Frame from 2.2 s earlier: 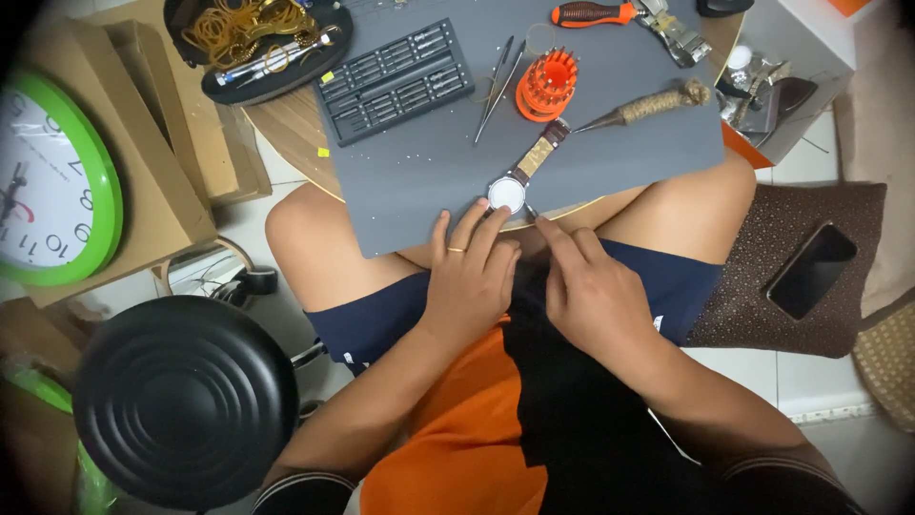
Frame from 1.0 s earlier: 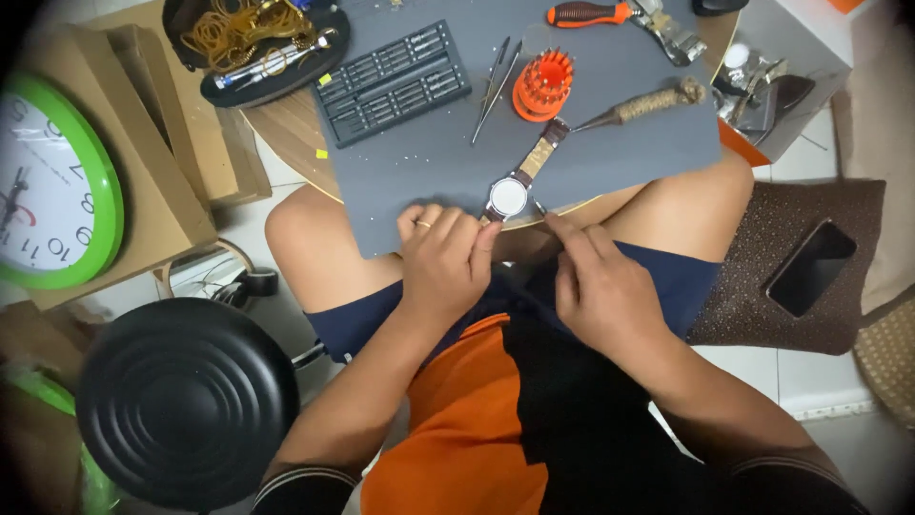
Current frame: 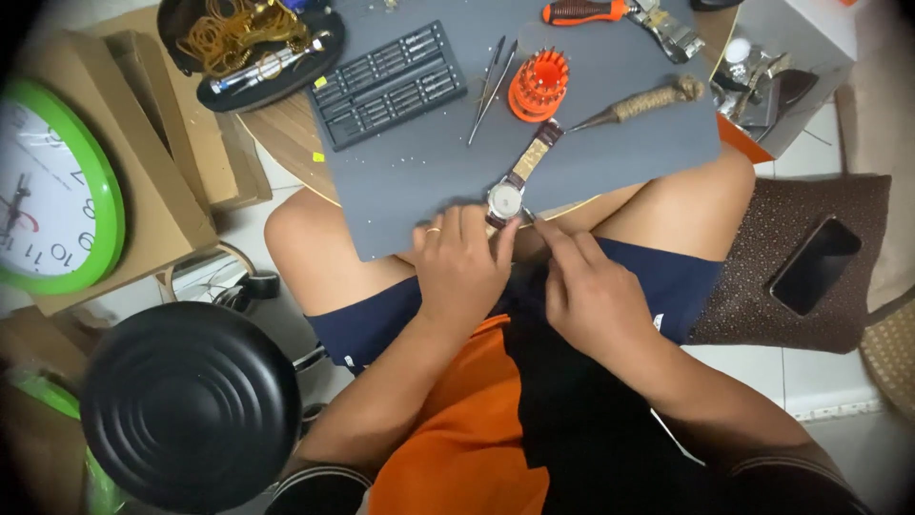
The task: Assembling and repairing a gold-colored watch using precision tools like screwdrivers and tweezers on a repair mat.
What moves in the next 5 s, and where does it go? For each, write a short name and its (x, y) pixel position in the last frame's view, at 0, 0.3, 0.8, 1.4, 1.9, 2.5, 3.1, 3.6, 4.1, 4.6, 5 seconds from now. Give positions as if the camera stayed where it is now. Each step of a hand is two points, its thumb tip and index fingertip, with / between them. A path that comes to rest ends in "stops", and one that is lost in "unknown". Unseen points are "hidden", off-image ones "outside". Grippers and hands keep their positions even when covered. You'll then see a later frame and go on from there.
dark gray precision screwdriver: (529, 215) (529, 213) (530, 215) (526, 214) (522, 213) (573, 206) (551, 218) (538, 223) (534, 223) (530, 218) (527, 213)
right hand: (556, 263)/(540, 227) (555, 262)/(538, 223) (558, 266)/(540, 224) (554, 264)/(537, 224) (545, 261)/(533, 219) (583, 240)/(571, 198) (552, 231)/(536, 185) (545, 242)/(529, 195) (540, 239)/(521, 196) (538, 237)/(521, 194) (540, 232)/(520, 186)

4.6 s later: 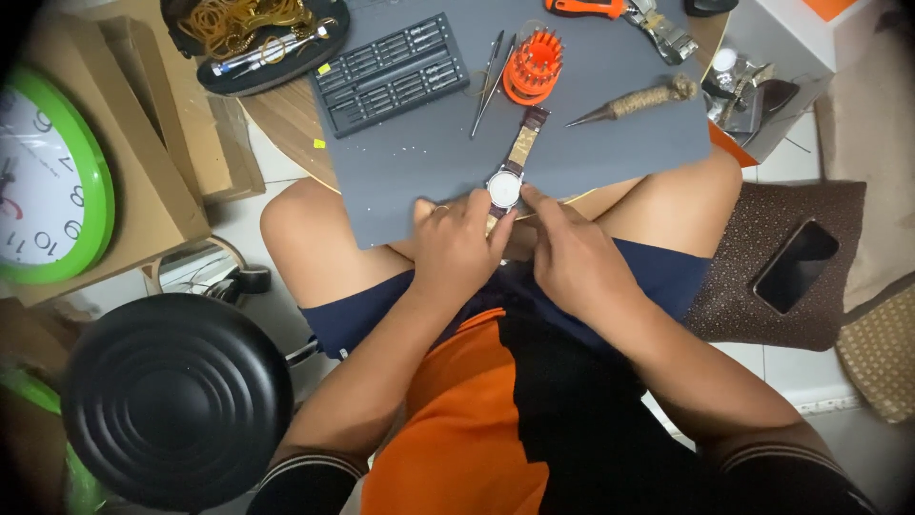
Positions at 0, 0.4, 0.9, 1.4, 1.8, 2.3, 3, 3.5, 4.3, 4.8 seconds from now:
long tan watch strap: (490, 222) (492, 221) (491, 221) (491, 220) (489, 219) (488, 220) (464, 211) (442, 231) (442, 231) (476, 224)
dark gray precision screwdriver: (534, 211) (531, 207) (537, 210) (536, 211) hidden hidden (586, 195) (580, 199) (574, 203) (534, 193)
left hand: (516, 210)/(484, 215) (517, 209)/(482, 213) (519, 209)/(483, 208) (520, 211)/(483, 213) (513, 214)/(482, 212) (509, 216)/(481, 213) (502, 213)/(462, 178) (320, 318)/(290, 326) (430, 259)/(433, 298) (484, 203)/(470, 173)
right hand: (542, 230)/(525, 187) (544, 225)/(525, 179) (541, 229)/(524, 188) (542, 227)/(525, 187) (537, 230)/(519, 185) (537, 233)/(517, 189) (585, 207)/(574, 162) (579, 213)/(568, 169) (556, 213)/(557, 165) (514, 201)/(519, 136)

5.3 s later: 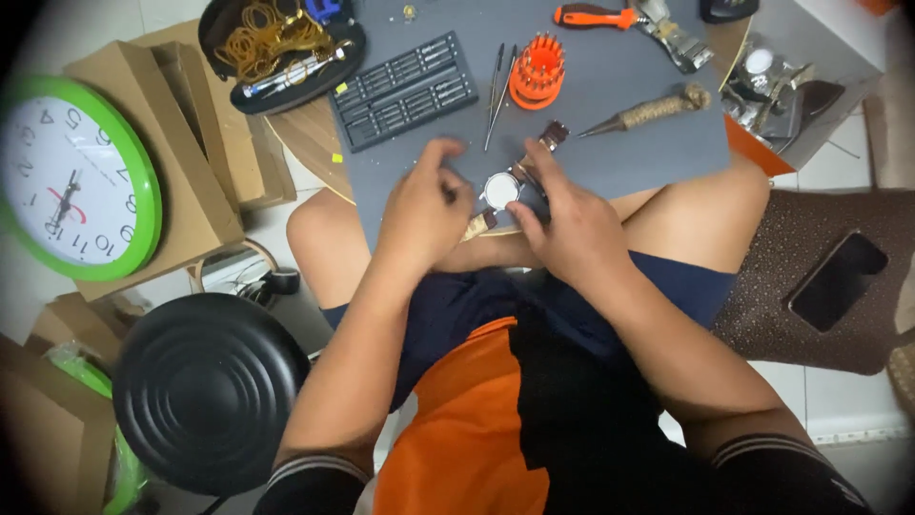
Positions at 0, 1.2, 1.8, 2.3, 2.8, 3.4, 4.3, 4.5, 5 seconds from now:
wristwatch with white dial and short strap: (502, 190) (515, 186) (500, 211) (509, 222) (512, 214) (493, 216) (505, 215) (511, 223) (555, 202)
long tan watch strap: (476, 226) (408, 249) stops
dark gray precision screwdriver: (538, 186) (580, 184) (607, 196) (591, 205) (598, 187) (608, 211) (659, 261) (620, 229) (649, 206)
left hand: (464, 194)/(459, 154) (420, 322)/(438, 274) (477, 200)/(510, 154) (495, 215)/(508, 150) (516, 215)/(520, 140) (481, 217)/(514, 189) (504, 231)/(535, 197) (514, 240)/(541, 216) (432, 345)/(412, 367)
right hand: (512, 210)/(530, 143) (510, 222)/(577, 116) (548, 229)/(589, 134) (532, 234)/(553, 156) (537, 201)/(566, 151) (629, 208)/(618, 197) (612, 231)/(591, 210) (579, 205)/(581, 196) (579, 206)/(623, 177)

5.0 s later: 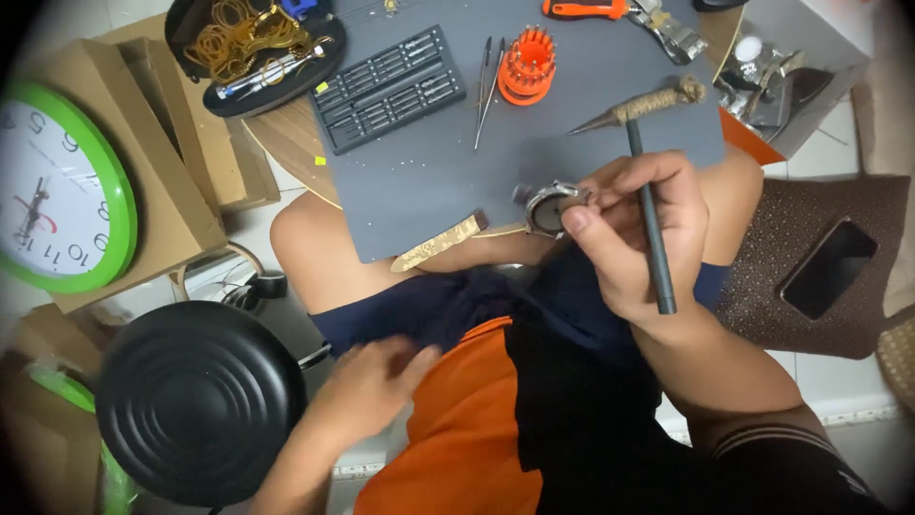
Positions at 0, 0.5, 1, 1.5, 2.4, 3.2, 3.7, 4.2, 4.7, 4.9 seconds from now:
wristwatch with white dial and short strap: (552, 212) (558, 209) (542, 219) (537, 220) (550, 224) (509, 206) (518, 203) (526, 198) (517, 195) (513, 196)
dark gray precision screwdriver: (649, 215) (654, 214) (632, 218) (623, 220) (639, 225) (637, 262) (615, 248) (612, 241) (603, 237) (595, 238)
left hand: (429, 355)/(410, 378) (371, 337)/(373, 337) (415, 318)/(436, 321) (515, 222)/(539, 251) (490, 224)/(478, 268) (515, 212)/(534, 212) (520, 204)/(538, 220) (529, 190)/(543, 225) (543, 199)/(544, 200) (537, 200)/(536, 202)
right hand: (577, 214)/(622, 185) (579, 217)/(630, 186) (562, 222)/(596, 181) (561, 225)/(585, 179) (575, 215)/(604, 182) (602, 230)/(585, 214) (585, 210)/(572, 216) (582, 200)/(572, 211) (571, 200)/(559, 214) (564, 202)/(555, 215)

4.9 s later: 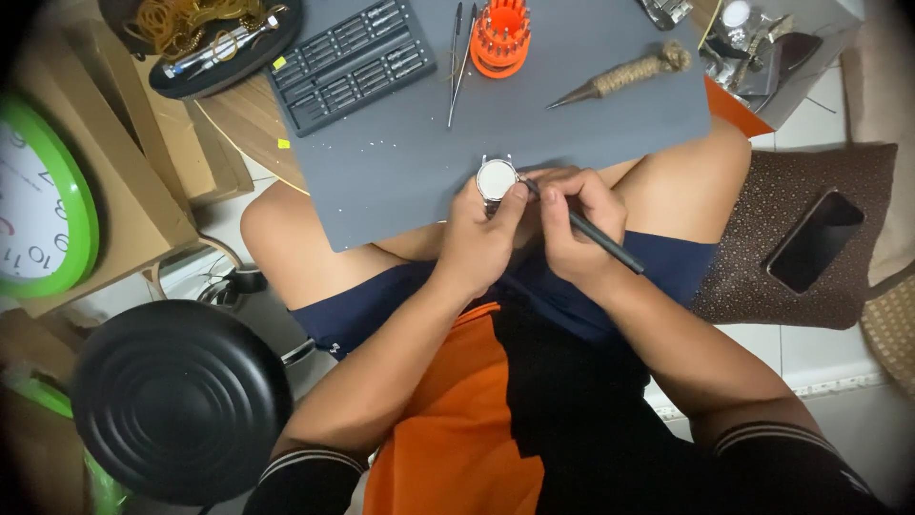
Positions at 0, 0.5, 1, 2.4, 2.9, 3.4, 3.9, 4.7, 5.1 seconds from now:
left hand: (521, 184)/(522, 186) (517, 192)/(519, 184) (517, 192)/(520, 186) (519, 189)/(520, 196) (514, 186)/(509, 197) (514, 191)/(512, 203) (516, 192)/(517, 201) (525, 190)/(522, 203) (485, 180)/(512, 200)

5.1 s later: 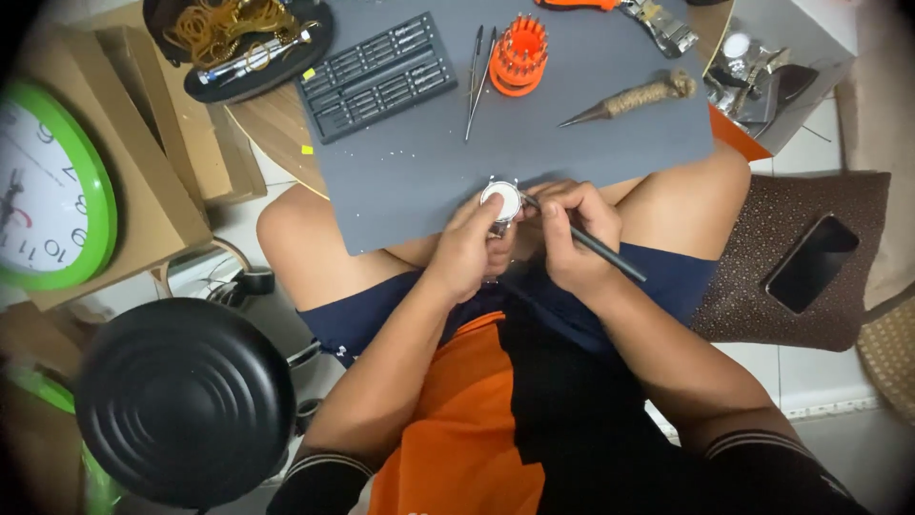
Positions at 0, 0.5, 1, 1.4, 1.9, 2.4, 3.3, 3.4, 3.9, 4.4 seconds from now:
dark gray precision screwdriver: (585, 239) (584, 239) (584, 238) (582, 240) (584, 238) (584, 249) (572, 257) stops
left hand: (495, 190)/(520, 210) (495, 198)/(517, 208) (529, 215)/(525, 216) (531, 210)/(528, 215) (533, 218)/(534, 208) (525, 213)/(530, 195) (526, 206)/(533, 195) (523, 210)/(530, 199) (519, 206)/(529, 197) (522, 202)/(522, 202)

